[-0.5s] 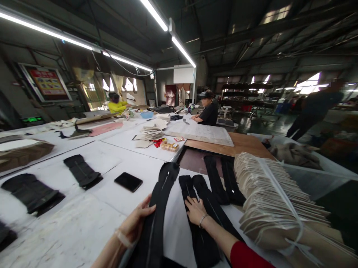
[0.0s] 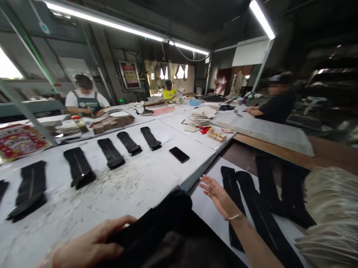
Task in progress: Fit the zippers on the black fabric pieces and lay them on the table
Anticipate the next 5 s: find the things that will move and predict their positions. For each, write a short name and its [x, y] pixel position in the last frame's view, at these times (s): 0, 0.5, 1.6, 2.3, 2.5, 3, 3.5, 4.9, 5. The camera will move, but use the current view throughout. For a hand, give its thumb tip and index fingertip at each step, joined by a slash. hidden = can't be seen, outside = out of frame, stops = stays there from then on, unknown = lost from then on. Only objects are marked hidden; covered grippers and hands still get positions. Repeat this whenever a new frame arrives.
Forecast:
black fabric zipper panel: [147, 232] outside outside outside [143, 267] [144, 257] [145, 250] [122, 253] [117, 253]
left hand: [119, 253]/[139, 225] outside [142, 254]/[148, 252] [148, 244]/[152, 248] [150, 242]/[153, 247] [147, 237]/[147, 246] [150, 233]/[152, 233] [137, 221]/[139, 222] [132, 218]/[136, 219]
right hand: [208, 184]/[202, 176] [159, 250]/[163, 231] [152, 240]/[152, 245] [154, 235]/[152, 240] [155, 236]/[152, 238] [163, 233]/[152, 231] [159, 223]/[153, 228] [144, 218]/[144, 207] [142, 220]/[144, 207]

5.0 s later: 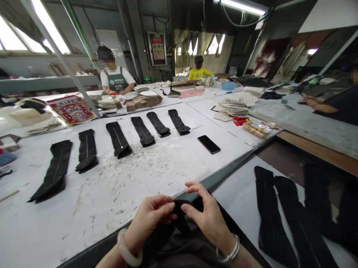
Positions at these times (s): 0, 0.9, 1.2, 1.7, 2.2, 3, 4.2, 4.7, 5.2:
black fabric zipper panel: [167, 232] [158, 229] [156, 226] [154, 228] [141, 227] [173, 210] [157, 217] [152, 219] [143, 222]
left hand: [178, 204]/[176, 203] [162, 207]/[158, 216] [158, 203]/[155, 212] [155, 204]/[156, 206] [146, 191]/[145, 196] [152, 189]/[153, 188] [144, 202]/[151, 186] [144, 206]/[144, 205] [142, 209]/[143, 207]
right hand: [184, 206]/[186, 195] [173, 201]/[172, 208] [172, 202]/[175, 198] [172, 200]/[172, 205] [154, 221]/[163, 184] [177, 209]/[180, 218] [160, 208]/[158, 215] [158, 206]/[153, 202] [152, 215]/[141, 210]

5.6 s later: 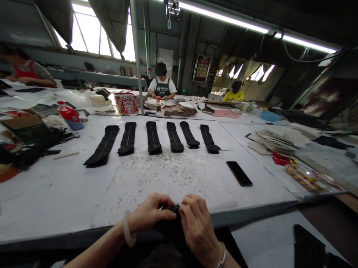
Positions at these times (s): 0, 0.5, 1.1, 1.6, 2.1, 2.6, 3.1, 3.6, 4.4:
black fabric zipper panel: [176, 231] [179, 237] [176, 237] [159, 225] [159, 240] [189, 262] [191, 260] [197, 260] [206, 261]
left hand: [175, 216]/[173, 215] [172, 220]/[172, 224] [164, 215]/[162, 216] [154, 203]/[146, 213] [157, 253]/[161, 228] outside outside/[184, 267] [204, 237]/[199, 245] [206, 238]/[200, 239]
right hand: [185, 210]/[179, 212] [179, 215]/[177, 217] [171, 216]/[169, 219] [169, 234]/[171, 233] [163, 266]/[169, 257] [204, 240]/[204, 235] [207, 230]/[209, 238] [208, 230]/[212, 234] [219, 234]/[216, 232]

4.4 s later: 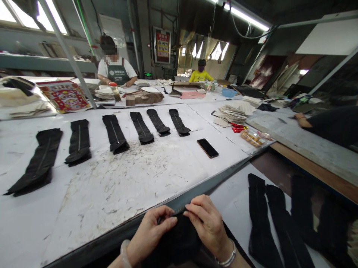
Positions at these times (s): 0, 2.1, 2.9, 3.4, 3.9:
black fabric zipper panel: [179, 238] [162, 225] [155, 226] [161, 201] [176, 211]
right hand: [189, 209]/[186, 209] [181, 197]/[181, 204] [172, 203]/[176, 191] [163, 191]/[163, 198] [179, 205]/[179, 214]

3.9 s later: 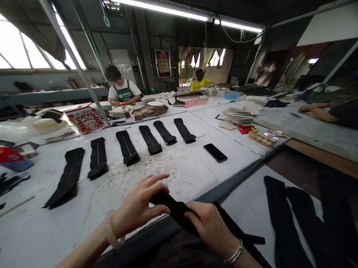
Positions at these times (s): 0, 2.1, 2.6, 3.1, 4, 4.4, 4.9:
black fabric zipper panel: [186, 217] hidden hidden outside [227, 258] [229, 254] [223, 246]

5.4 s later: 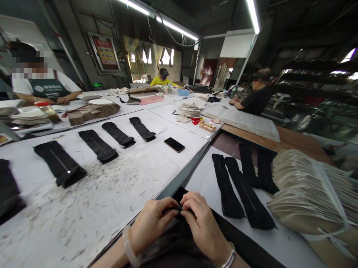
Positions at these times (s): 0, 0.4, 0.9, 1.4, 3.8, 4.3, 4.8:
black fabric zipper panel: [180, 222] [180, 223] [170, 219] [162, 225] [119, 174] stops
black fabric zipper panel: [226, 185] [226, 185] [226, 185] [226, 185] [226, 185] [224, 185] [213, 187]
left hand: [178, 211]/[181, 211] [176, 215]/[178, 218] [165, 211]/[162, 213] [154, 211]/[153, 217] unknown
right hand: [187, 209]/[185, 215] [181, 213]/[181, 212] [170, 214]/[169, 213] [163, 214]/[162, 222] [196, 190]/[195, 183] [225, 186]/[229, 185] [218, 188]/[221, 187]

